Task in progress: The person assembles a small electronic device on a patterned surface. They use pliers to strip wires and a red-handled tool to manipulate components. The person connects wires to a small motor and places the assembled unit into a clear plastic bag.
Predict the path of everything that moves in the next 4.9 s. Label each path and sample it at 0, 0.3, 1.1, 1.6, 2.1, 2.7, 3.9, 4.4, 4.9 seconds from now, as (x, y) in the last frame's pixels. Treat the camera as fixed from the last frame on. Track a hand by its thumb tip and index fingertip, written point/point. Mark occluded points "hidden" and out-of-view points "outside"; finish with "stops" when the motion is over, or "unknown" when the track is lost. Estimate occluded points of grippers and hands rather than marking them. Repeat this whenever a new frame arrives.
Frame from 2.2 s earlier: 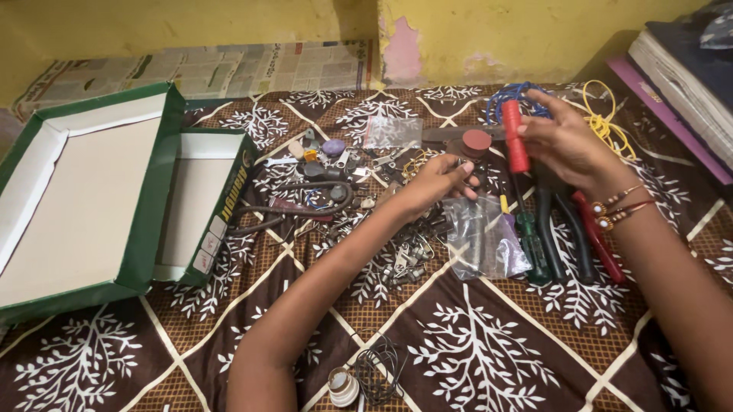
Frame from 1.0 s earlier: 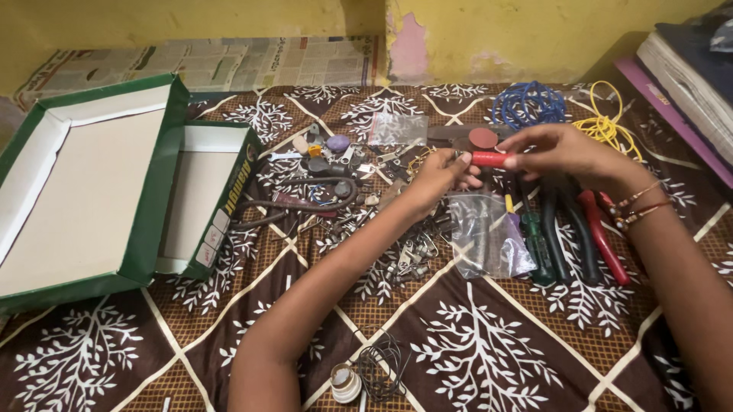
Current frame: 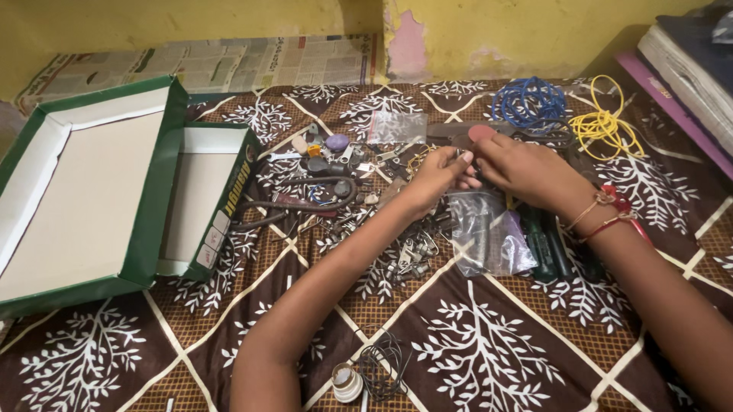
red plastic tube: hidden hidden (521, 151) (510, 155) (511, 155) (493, 152) stops
small metal nut: (458, 152) (457, 151) (459, 151) (470, 150) (478, 155) (463, 148) (467, 153) stops
left hand: (468, 155)/(472, 162) (467, 153)/(471, 161) (468, 152)/(471, 160) (476, 155)/(490, 155) (483, 161)/(490, 156) (467, 151)/(474, 147) (462, 149)/(471, 145) stops
right hand: (483, 168)/(482, 146) (486, 150)/(487, 140) (517, 123)/(507, 136) (525, 126)/(513, 140) (537, 127)/(520, 141) (523, 135)/(509, 139) (522, 133)/(511, 138) (522, 131)/(506, 136) (520, 132)/(504, 137)

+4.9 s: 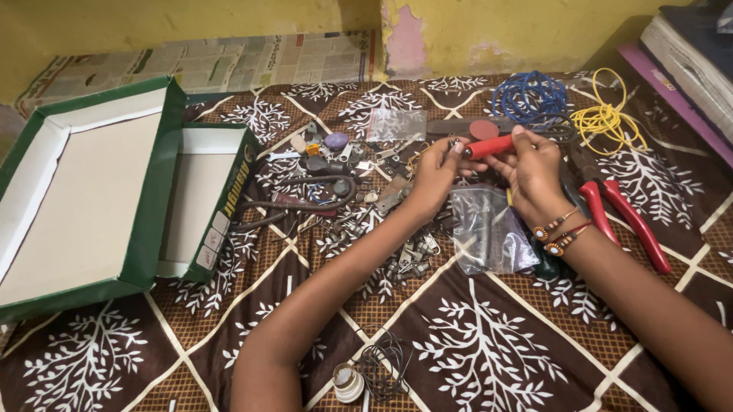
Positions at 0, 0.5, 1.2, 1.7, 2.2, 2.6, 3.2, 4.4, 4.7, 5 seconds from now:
red plastic tube: (490, 148) (489, 148) (513, 139) (516, 138) (522, 141) (518, 161) hidden (522, 165) stops
small metal nut: (466, 152) (464, 152) (447, 142) (446, 141) (447, 141) (467, 154) hidden hidden hidden hidden
left hand: (460, 143)/(472, 141) (460, 143)/(472, 142) (453, 142)/(463, 140) (452, 141)/(462, 140) (452, 141)/(462, 139) (473, 154)/(482, 158) (471, 149)/(481, 164) (468, 146)/(481, 158) (443, 153)/(439, 152) (389, 216)/(392, 204)
right hand: (520, 127)/(504, 133) (518, 127)/(501, 133) (543, 118)/(535, 126) (545, 117)/(540, 124) (548, 114)/(546, 117) (518, 126)/(528, 110) (479, 170)/(472, 148) (513, 149)/(512, 141) (489, 165)/(486, 148) (423, 225)/(410, 191)

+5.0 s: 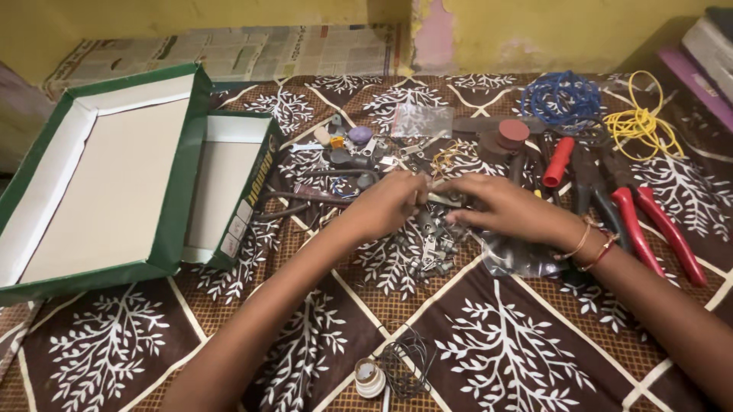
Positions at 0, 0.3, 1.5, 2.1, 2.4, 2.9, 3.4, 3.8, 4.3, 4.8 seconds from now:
grey metal bracket: (440, 200) (416, 197) (420, 212) (418, 213) (421, 216) (419, 213) (419, 213) (418, 213) (420, 213) (415, 207)
left hand: (414, 212)/(418, 200) (408, 217)/(405, 202) (406, 225)/(417, 202) (403, 226)/(414, 204) (408, 225)/(420, 208) stops
right hand: (451, 222)/(438, 187) (463, 182)/(455, 169) (440, 228)/(440, 206) (438, 221)/(440, 205) (461, 210)/(434, 211) (446, 227)/(438, 212) (445, 234)/(428, 196) (441, 243)/(412, 203) (452, 237)/(420, 196) (442, 225)/(430, 206)

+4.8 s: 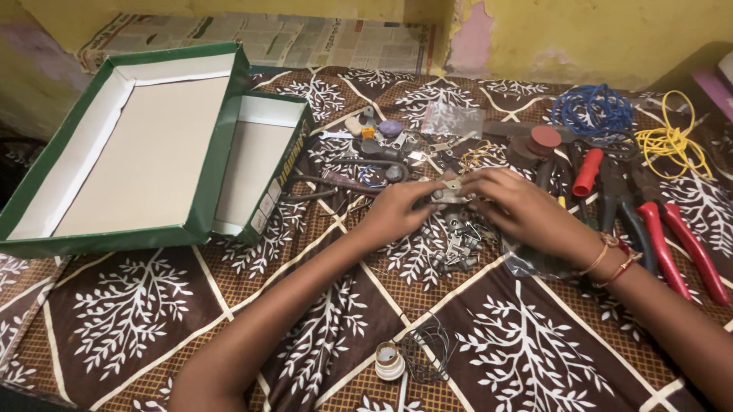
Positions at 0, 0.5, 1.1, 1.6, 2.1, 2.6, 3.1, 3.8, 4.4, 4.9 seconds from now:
grey metal bracket: (448, 196) (451, 187) (451, 182) (447, 193) (440, 193) (459, 184) (446, 199) (445, 197) stops
left hand: (436, 209)/(445, 184) (442, 202)/(445, 181) (441, 193)/(445, 176) (442, 209)/(447, 183) (443, 207)/(449, 188) (448, 212)/(454, 178) (453, 224)/(458, 185) (446, 204)/(456, 191) stops
right hand: (475, 215)/(465, 195) (473, 202)/(469, 179) (476, 198)/(467, 184) (469, 201)/(462, 188) (454, 220)/(442, 196) (479, 194)/(479, 167) (467, 204)/(468, 186) (468, 213)/(464, 197) (471, 215)/(455, 191) (492, 206)/(457, 177)

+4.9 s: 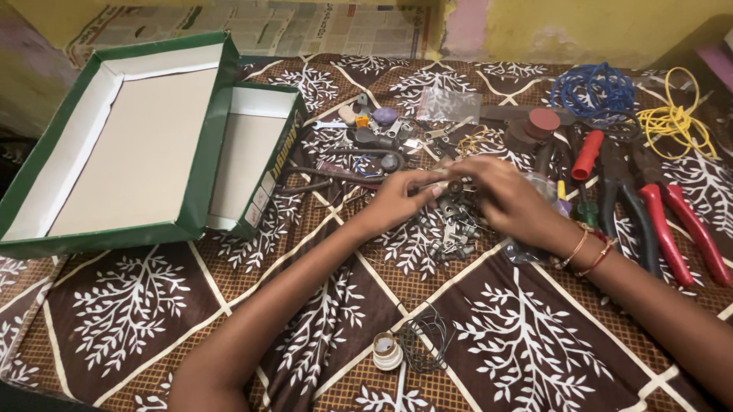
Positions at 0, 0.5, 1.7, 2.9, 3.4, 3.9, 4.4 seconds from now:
grey metal bracket: (439, 184) (440, 183) (440, 184) (444, 186) (443, 188) (449, 184) (457, 185)
left hand: (441, 192)/(450, 177) (441, 192)/(448, 177) (440, 192)/(450, 179) (441, 192)/(449, 178) (442, 198)/(452, 181) (441, 195)/(447, 179) (442, 208)/(461, 189)
right hand: (488, 197)/(453, 168) (492, 190)/(451, 163) (483, 208)/(448, 181) (460, 210)/(453, 196) (477, 196)/(447, 163) (472, 186)/(460, 176) (466, 187)/(462, 174)

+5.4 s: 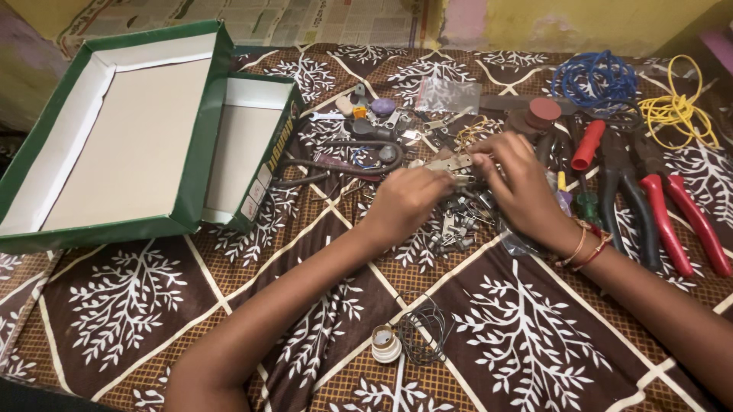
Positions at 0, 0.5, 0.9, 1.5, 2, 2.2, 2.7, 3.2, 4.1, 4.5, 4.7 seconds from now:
grey metal bracket: (460, 176) (434, 169) (441, 171) (457, 174) (451, 173) (451, 173) (445, 172) (444, 174) (452, 177) (459, 172) (459, 172)
left hand: (444, 193)/(449, 184) (425, 165)/(420, 155) (430, 167)/(422, 160) (451, 183)/(448, 173) (444, 183)/(443, 180) (444, 182)/(442, 178) (440, 176)/(439, 175) (442, 178)/(440, 179) (440, 174)/(439, 168) (439, 177)/(442, 166) (431, 174)/(442, 156)
right hand: (477, 163)/(479, 153) (452, 220)/(453, 196) (461, 185)/(463, 178) (474, 165)/(470, 177) (465, 176)/(459, 165) (459, 185)/(460, 163) (453, 201)/(449, 177) (457, 190)/(455, 178) (474, 168)/(473, 158) (477, 164)/(479, 153) (491, 160)/(492, 150)

